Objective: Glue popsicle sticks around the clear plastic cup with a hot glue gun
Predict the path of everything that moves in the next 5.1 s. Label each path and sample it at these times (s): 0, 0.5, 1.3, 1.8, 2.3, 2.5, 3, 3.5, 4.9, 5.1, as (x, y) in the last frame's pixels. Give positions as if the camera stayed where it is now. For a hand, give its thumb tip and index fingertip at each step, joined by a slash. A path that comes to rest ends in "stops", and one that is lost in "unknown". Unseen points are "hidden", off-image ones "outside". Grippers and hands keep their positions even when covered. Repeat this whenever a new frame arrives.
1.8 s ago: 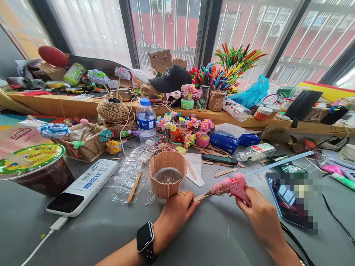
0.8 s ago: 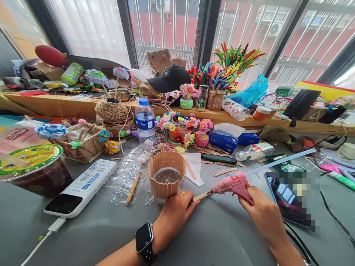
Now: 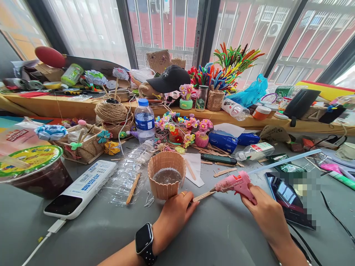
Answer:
pink hot glue gun: (237, 183) (237, 182) (236, 183) (238, 182) (239, 182) (239, 182) (240, 182) (240, 182) (230, 171) (230, 171)
right hand: (245, 192)/(244, 189) (243, 192)/(243, 188) (247, 193)/(244, 189) (247, 192)/(245, 188) (248, 192)/(248, 192) (248, 192)/(248, 191) (249, 192)/(248, 188) (248, 193)/(248, 189) (211, 197)/(206, 195) (203, 204)/(199, 204)

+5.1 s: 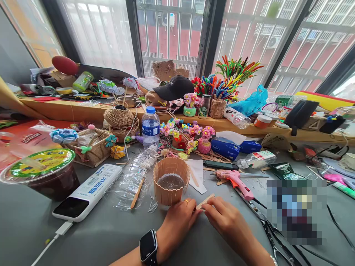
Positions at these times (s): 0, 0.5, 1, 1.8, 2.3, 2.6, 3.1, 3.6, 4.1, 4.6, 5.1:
pink hot glue gun: (234, 178) (232, 176) (231, 175) (230, 187) (227, 190) stops
right hand: (208, 211)/(204, 212) (229, 189)/(232, 184) (231, 179)/(239, 183) (232, 196)/(237, 190) (234, 200)/(235, 191) (235, 199)/(235, 190) (235, 199)/(236, 191) (235, 199)/(235, 190) (237, 199)/(236, 190) stops

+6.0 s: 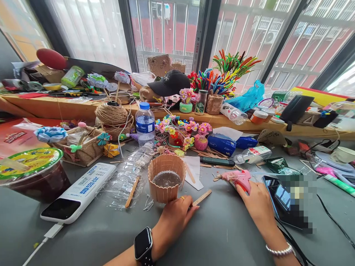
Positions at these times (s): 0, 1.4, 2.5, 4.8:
wooden popsicle stick: (201, 198) hidden (210, 194) (195, 203)
left hand: (196, 206)/(192, 211) (191, 205)/(189, 212) (198, 210)/(196, 212) (194, 209)/(197, 219)
right hand: (237, 183)/(244, 184) (199, 209)/(193, 205) (210, 208)/(203, 203) (221, 220)/(216, 222)

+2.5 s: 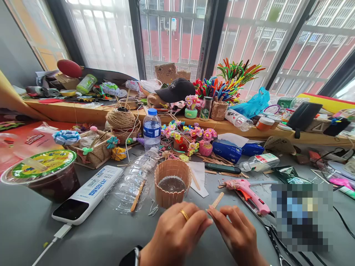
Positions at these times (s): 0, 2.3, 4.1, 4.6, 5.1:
wooden popsicle stick: (217, 201) (201, 210) (203, 213) (215, 205) (225, 186)
left hand: (205, 218)/(203, 219) (201, 216)/(203, 227) (201, 218)/(204, 228) (211, 234)/(211, 245) (185, 188)/(179, 191)
right hand: (216, 216)/(209, 210) (229, 229)/(223, 231) unknown

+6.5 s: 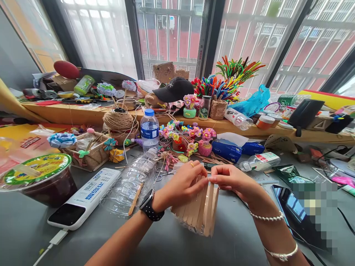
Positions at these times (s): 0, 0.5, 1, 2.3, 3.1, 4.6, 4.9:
left hand: (209, 178)/(206, 182) (209, 178)/(205, 182) (214, 192)/(206, 180) (213, 199)/(206, 179) stops
right hand: (209, 179)/(216, 182) (210, 176)/(218, 181) (209, 176)/(217, 180) (208, 176)/(216, 181) (207, 176)/(217, 181) (209, 171)/(214, 177) (211, 178)/(213, 184)

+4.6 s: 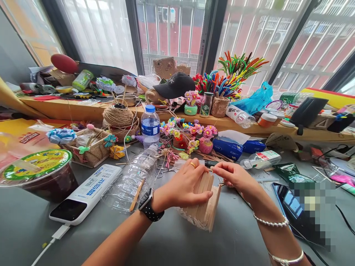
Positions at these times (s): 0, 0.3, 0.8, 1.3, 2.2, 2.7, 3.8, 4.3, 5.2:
clear plastic cup covered with popsicle sticks: (200, 203) (200, 204) (202, 205) (206, 196) (203, 201) (205, 208) (201, 203) (202, 198) (197, 204)
left hand: (213, 197)/(208, 179) (213, 198)/(208, 179) (212, 197)/(209, 179) (215, 202)/(213, 179) (204, 232)/(191, 178) (200, 227)/(187, 186) (193, 234)/(171, 172) (192, 217)/(181, 172) (186, 200)/(187, 177)
right hand: (211, 169)/(216, 175) (213, 176)/(215, 182) (205, 188)/(213, 197) (215, 192)/(214, 186) (207, 229)/(215, 180) (211, 232)/(218, 186) (229, 232)/(206, 187) (227, 218)/(211, 181) (211, 245)/(226, 188)

